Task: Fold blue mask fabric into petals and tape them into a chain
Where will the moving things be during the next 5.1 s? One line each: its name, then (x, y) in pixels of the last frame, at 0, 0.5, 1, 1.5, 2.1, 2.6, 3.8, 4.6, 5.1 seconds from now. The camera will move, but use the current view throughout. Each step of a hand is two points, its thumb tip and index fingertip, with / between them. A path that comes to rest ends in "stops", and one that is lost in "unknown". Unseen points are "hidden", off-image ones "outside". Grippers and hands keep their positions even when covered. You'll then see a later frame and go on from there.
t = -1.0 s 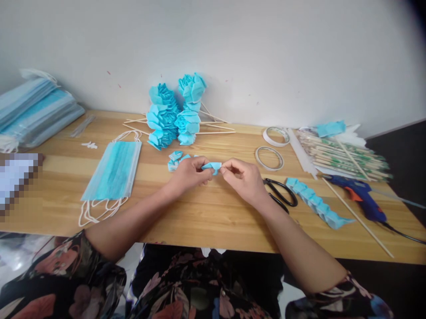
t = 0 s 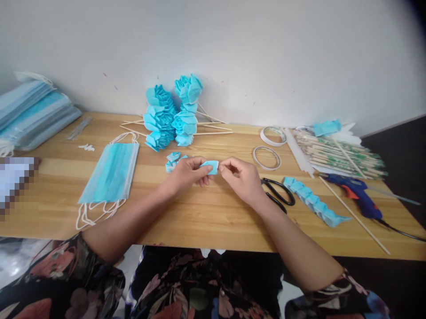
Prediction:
small folded blue fabric petal: (211, 167) (212, 168) (210, 168) (208, 166) (210, 165) (210, 166) (222, 179) (225, 188) (225, 193)
thin white tape roll: (266, 158) (266, 158) (266, 158) (266, 158) (266, 158) (269, 158) (220, 160) (221, 162) (222, 164)
left hand: (216, 168)/(210, 174) (216, 171)/(210, 176) (216, 170)/(209, 175) (214, 168)/(207, 173) (215, 168)/(207, 174) (214, 168)/(207, 172) (219, 180)/(225, 182) (220, 188)/(228, 189) (223, 194)/(227, 196)
right hand: (221, 168)/(221, 173) (219, 170)/(221, 174) (220, 168)/(220, 171) (266, 165)/(265, 172) (347, 167)/(339, 171) (277, 169)/(273, 169) (241, 172)/(237, 173) (242, 179)/(234, 186) (242, 183)/(233, 190)

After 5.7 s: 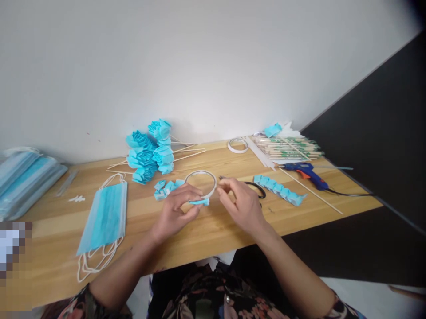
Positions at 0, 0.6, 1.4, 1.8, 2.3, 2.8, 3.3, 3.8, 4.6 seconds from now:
small folded blue fabric petal: (200, 202) (204, 205) (206, 205) (205, 206) (204, 203) (198, 199) (190, 191) (179, 180) (183, 186)
thin white tape roll: (200, 184) (201, 185) (200, 185) (199, 184) (198, 184) (200, 185) (199, 181) (195, 177) (197, 181)
black scissors: (254, 188) (254, 188) (254, 188) (254, 188) (254, 188) (254, 188) (241, 192) (234, 230) (218, 222)
left hand: (201, 202)/(202, 203) (202, 205)/(206, 206) (202, 205)/(207, 205) (202, 206)/(207, 205) (201, 204)/(206, 203) (199, 200)/(200, 201) (193, 191)/(190, 197) (181, 180)/(181, 184) (184, 187)/(185, 189)
right hand: (219, 190)/(216, 189) (217, 197)/(209, 194) (218, 198)/(217, 198) (217, 197)/(215, 201) (220, 196)/(217, 202) (244, 195)/(239, 197) (247, 199)/(241, 190) (259, 223)/(216, 204) (241, 201)/(204, 201)

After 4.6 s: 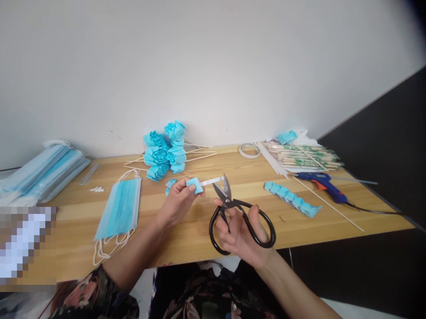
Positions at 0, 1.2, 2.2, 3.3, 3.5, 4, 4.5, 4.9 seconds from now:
small folded blue fabric petal: (195, 185) (198, 189) (208, 202) (194, 187) (194, 187) (195, 187) (194, 187) (197, 190)
black scissors: (236, 214) (243, 224) (250, 198) (234, 217) (231, 212) (233, 207) (234, 208) (231, 215)
left hand: (197, 186)/(196, 189) (199, 190)/(197, 194) (209, 202)/(207, 204) (196, 187)/(194, 191) (196, 188)/(195, 192) (195, 189)/(195, 193) (196, 189)/(195, 193) (200, 190)/(197, 193)
right hand: (252, 205)/(215, 202) (239, 238)/(220, 210) (233, 197)/(237, 182) (247, 207)/(208, 206) (240, 198)/(209, 199) (241, 192)/(215, 193) (240, 192)/(216, 195) (237, 210)/(210, 204)

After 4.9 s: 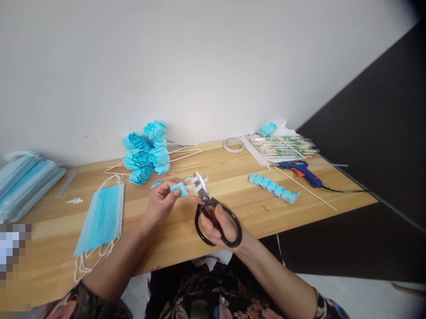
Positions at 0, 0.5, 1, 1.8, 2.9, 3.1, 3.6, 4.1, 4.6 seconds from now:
small folded blue fabric petal: (180, 190) (227, 166) (226, 164) (206, 215) (190, 197) (191, 201) stops
thin white tape roll: (194, 182) (227, 160) (241, 165) stops
black scissors: (212, 211) (294, 225) (281, 227) (216, 194) stops
left hand: (181, 189)/(180, 193) (228, 168)/(227, 171) (228, 165)/(225, 167) (207, 215)/(202, 219) (193, 197)/(189, 204) (194, 201)/(191, 206) stops
right hand: (217, 206)/(192, 203) (289, 229)/(277, 210) (283, 233)/(267, 218) (236, 184)/(232, 186) (216, 191)/(211, 191) (208, 202)/(198, 200) (202, 202)/(192, 201) stops

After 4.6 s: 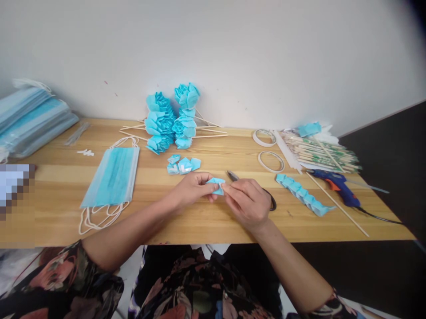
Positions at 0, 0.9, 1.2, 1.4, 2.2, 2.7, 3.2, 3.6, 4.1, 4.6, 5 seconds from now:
small folded blue fabric petal: (218, 186) (216, 182) (215, 186) (217, 176) (211, 170) (211, 171) (217, 176) stops
left hand: (221, 186)/(218, 190) (216, 179)/(213, 188) (217, 182)/(212, 190) (221, 179)/(217, 185) (214, 174)/(208, 180) (214, 174)/(208, 181) (219, 180)/(214, 187) (218, 181)/(215, 188) (219, 182)/(217, 188) (217, 178)/(214, 187) (218, 177)/(215, 186)
right hand: (228, 190)/(221, 187) (229, 188)/(219, 182) (221, 185)/(214, 169) (222, 179)/(219, 163) (239, 161)/(232, 155) (234, 175)/(230, 176) (237, 168)/(236, 172) (230, 177)/(223, 176) (228, 176)/(222, 177) (226, 179)/(217, 177) (232, 177)/(219, 170)

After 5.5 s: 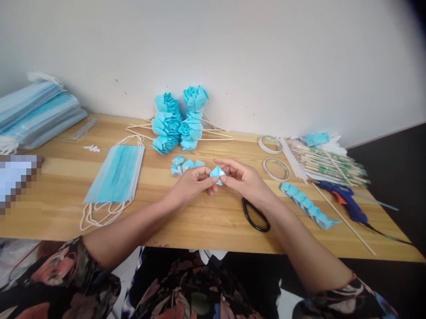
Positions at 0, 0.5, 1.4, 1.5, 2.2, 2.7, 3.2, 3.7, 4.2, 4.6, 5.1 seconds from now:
left hand: (220, 179)/(214, 183) (219, 182)/(213, 189) (217, 175)/(210, 182) (215, 173)/(208, 181) (219, 180)/(213, 184) (219, 179)/(209, 183) (218, 176)/(213, 180) (215, 168)/(211, 179) (219, 181)/(210, 185) (217, 178)/(210, 182) (215, 173)/(207, 180)
right hand: (220, 177)/(213, 163) (225, 169)/(216, 161) (220, 177)/(214, 162) (221, 178)/(213, 163) (222, 174)/(215, 164) (230, 164)/(221, 160) (218, 183)/(209, 164) (222, 176)/(217, 159) (221, 174)/(218, 160) (228, 167)/(221, 159) (222, 175)/(218, 158)

